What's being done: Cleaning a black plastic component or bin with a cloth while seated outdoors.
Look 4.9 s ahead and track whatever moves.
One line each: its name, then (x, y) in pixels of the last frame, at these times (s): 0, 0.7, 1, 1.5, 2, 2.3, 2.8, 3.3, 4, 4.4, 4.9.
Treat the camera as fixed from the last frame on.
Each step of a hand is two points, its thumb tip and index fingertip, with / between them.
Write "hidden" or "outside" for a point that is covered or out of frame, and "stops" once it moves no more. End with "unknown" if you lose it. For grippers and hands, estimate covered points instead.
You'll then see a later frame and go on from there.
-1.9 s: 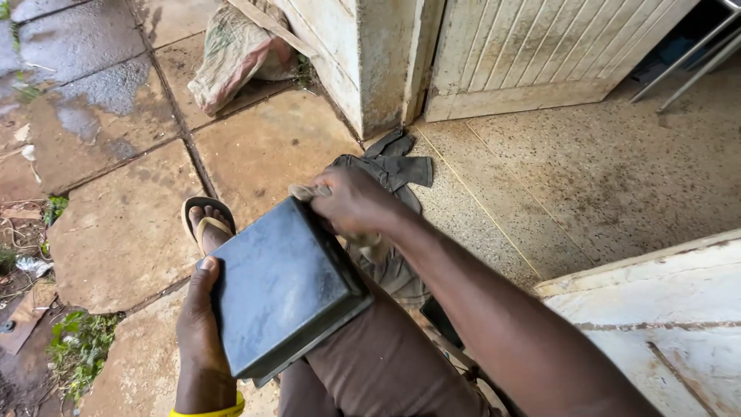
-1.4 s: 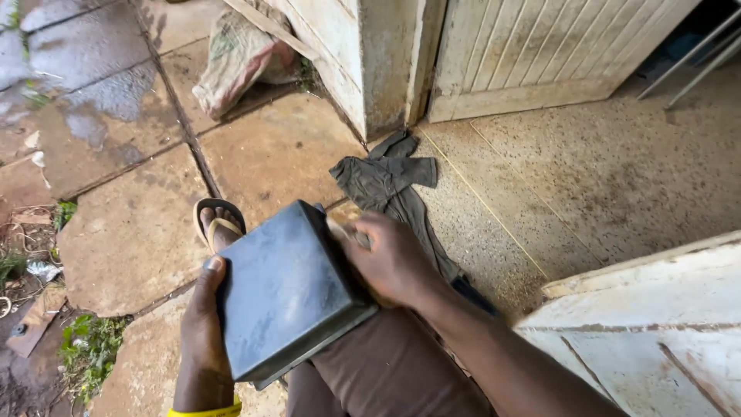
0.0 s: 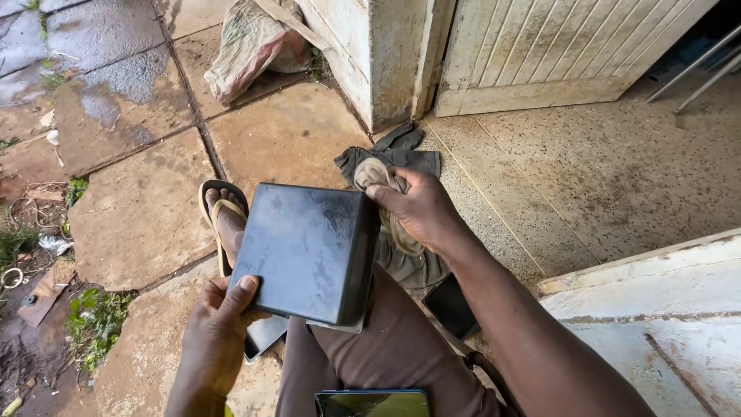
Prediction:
black plastic bin: (306, 255) (296, 253) (298, 253) (303, 253) (293, 263) (299, 261) (290, 270) (304, 270) (293, 266) (300, 268) (299, 261)
beige cleaning cloth: (380, 192) (342, 167) (346, 172) (394, 264) (333, 185) (388, 262) (325, 205) (312, 179) (368, 257) (310, 177) (397, 272)
left hand: (249, 277)/(248, 279) (250, 260)/(263, 261) (247, 258)/(266, 254) (256, 268)/(269, 254) (244, 280)/(263, 271) (251, 275)/(272, 268) (244, 284)/(261, 275) (260, 281)/(278, 275) (252, 285)/(267, 279) stops
right hand: (372, 191)/(380, 179) (337, 177)/(343, 166) (343, 180)/(349, 170) (390, 269)/(384, 256) (330, 197)/(334, 194) (379, 273)/(381, 263) (330, 214)/(329, 205) (320, 200)/(312, 195) (371, 268)/(365, 259) (319, 180)/(322, 184) (395, 264)/(390, 263)

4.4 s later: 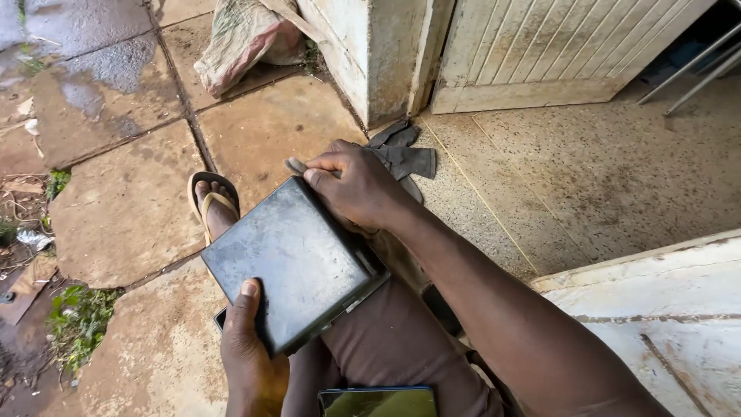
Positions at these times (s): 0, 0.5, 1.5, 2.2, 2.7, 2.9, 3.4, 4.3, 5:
black plastic bin: (292, 266) (291, 259) (283, 242) (291, 248) (293, 266) (293, 268) (296, 268) (292, 269) (287, 267)
beige cleaning cloth: (303, 171) (394, 271) (321, 172) (330, 164) (328, 180) (322, 176) (358, 230) (355, 237) (385, 274)
left hand: (247, 284)/(260, 268) (241, 285)/(258, 274) (235, 244)/(261, 255) (240, 263)/(264, 263) (242, 269)/(263, 273) (240, 271)/(254, 270) (245, 277)/(257, 276) (240, 280)/(250, 281) (235, 283)/(254, 276)
right hand: (313, 175)/(316, 178) (392, 263)/(386, 262) (303, 196)/(318, 167) (339, 176)/(335, 165) (336, 188)/(332, 169) (335, 179)/(324, 167) (360, 215)/(344, 210) (367, 251)/(360, 226) (370, 251)/(368, 256)

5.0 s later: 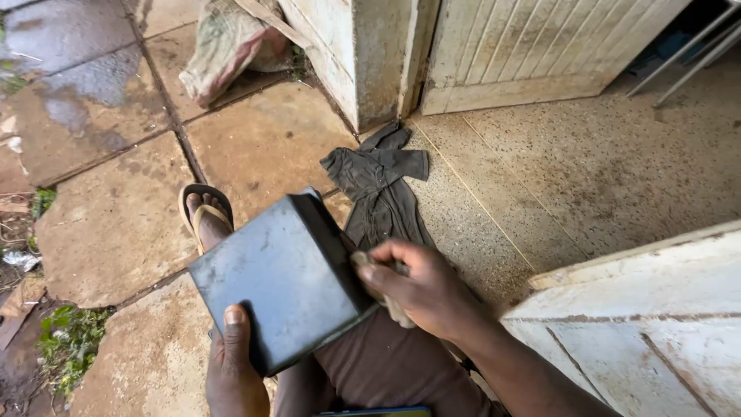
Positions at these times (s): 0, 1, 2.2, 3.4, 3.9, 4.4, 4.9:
beige cleaning cloth: (384, 287) (389, 295) (357, 247) (349, 322) (297, 226) (312, 245) (388, 300)
left hand: (229, 304)/(249, 293) (233, 299)/(250, 291) (242, 302)/(254, 288) (246, 303)/(255, 292) (247, 302)/(253, 293) (233, 307)/(253, 294) (232, 304)/(249, 287)
right hand: (367, 265)/(366, 269) (371, 275)/(371, 279) (351, 247)/(357, 247) (332, 314)/(346, 309) (260, 200)/(278, 192) (279, 222)/(301, 218) (385, 279)/(380, 282)

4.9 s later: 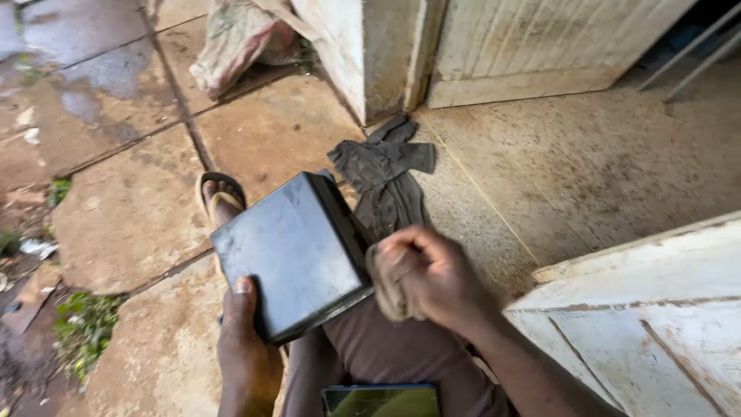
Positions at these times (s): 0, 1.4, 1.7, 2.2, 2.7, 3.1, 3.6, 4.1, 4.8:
black plastic bin: (294, 257) (287, 264) (295, 259) (300, 264) (300, 270) (297, 277) (300, 273) (302, 285) (299, 277)
beige cleaning cloth: (391, 283) (387, 271) (390, 255) (375, 220) (380, 230) (380, 277) (373, 231) (380, 262) (377, 268)
left hand: (241, 286)/(257, 272) (239, 284)/(218, 273) (228, 258)/(227, 259) (259, 245)/(252, 219) (259, 240)/(270, 244) (252, 243)/(266, 244) (258, 249)/(262, 256) (263, 258)/(262, 252) (253, 260)/(261, 264)
right hand: (388, 262)/(384, 266) (383, 242)/(384, 232) (387, 223)/(385, 214) (367, 191)/(367, 182) (369, 192)/(369, 185) (378, 254)/(380, 251) (371, 208)/(374, 199) (380, 230)/(381, 226) (374, 247)/(377, 240)

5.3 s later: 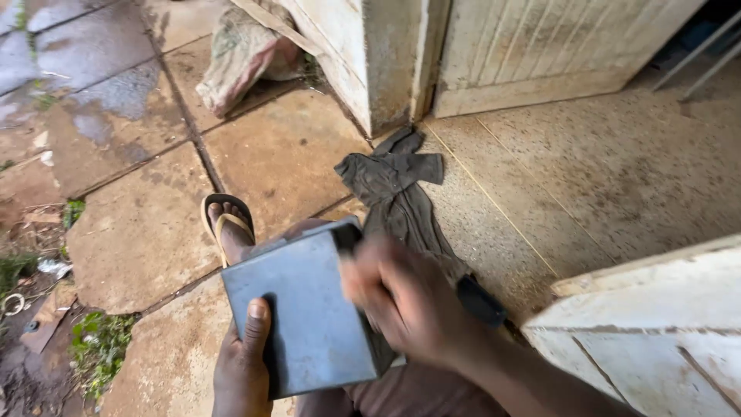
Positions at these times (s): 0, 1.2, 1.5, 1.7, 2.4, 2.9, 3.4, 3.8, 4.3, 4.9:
beige cleaning cloth: (352, 276) (396, 305) (411, 322) (425, 333) (415, 332) (373, 244) (453, 338) (434, 361) (412, 331) (403, 322)
left hand: (255, 300)/(269, 292) (269, 313)/(281, 313) (266, 312)/(280, 307) (263, 309)/(277, 307) (261, 313)/(281, 310) (258, 313)/(275, 310) (247, 320)/(270, 321) (247, 321)/(266, 323) (251, 320)/(263, 324) (248, 323)/(262, 315)
right hand: (352, 290)/(365, 291) (377, 268)/(378, 262) (396, 293)/(402, 288) (403, 310)/(396, 310) (395, 310)/(402, 314) (349, 204)/(354, 207) (439, 294)/(425, 298) (413, 326)/(411, 328) (392, 300)/(394, 298) (388, 298)/(392, 300)

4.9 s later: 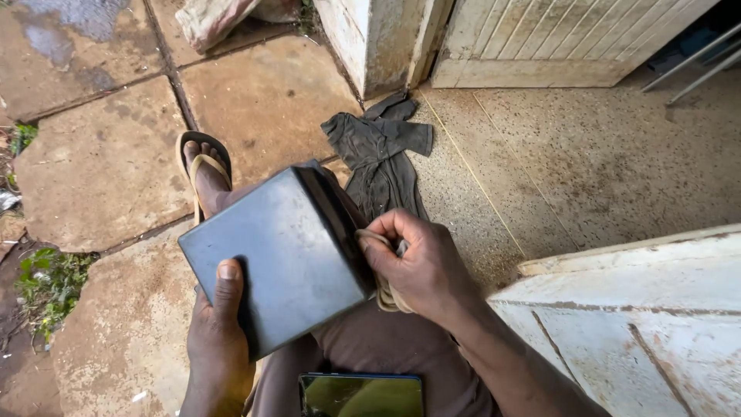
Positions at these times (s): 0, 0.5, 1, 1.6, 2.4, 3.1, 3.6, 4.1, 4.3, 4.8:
black plastic bin: (278, 259) (276, 265) (279, 274) (280, 290) (286, 267) (290, 269) (284, 255) (277, 239) (285, 245) (275, 238)
beige cleaning cloth: (384, 278) (387, 280) (327, 256) (267, 203) (416, 247) (301, 149) (454, 260) (382, 256) (383, 252) (357, 208)
left hand: (224, 266)/(238, 263) (222, 275)/(252, 266) (222, 278)/(248, 263) (223, 283)/(238, 268) (225, 275)/(252, 263) (233, 273)/(252, 265) (219, 269)/(246, 245) (235, 272)/(176, 254) (205, 240)/(199, 254) (221, 243)/(235, 235)
right hand: (371, 253)/(376, 256) (378, 247)/(367, 246) (310, 201)/(322, 198) (233, 142)/(252, 138) (480, 195)/(457, 194) (304, 164)/(303, 140) (471, 235)/(445, 222) (385, 230)/(381, 221) (383, 222)/(377, 222) (349, 188)/(350, 182)

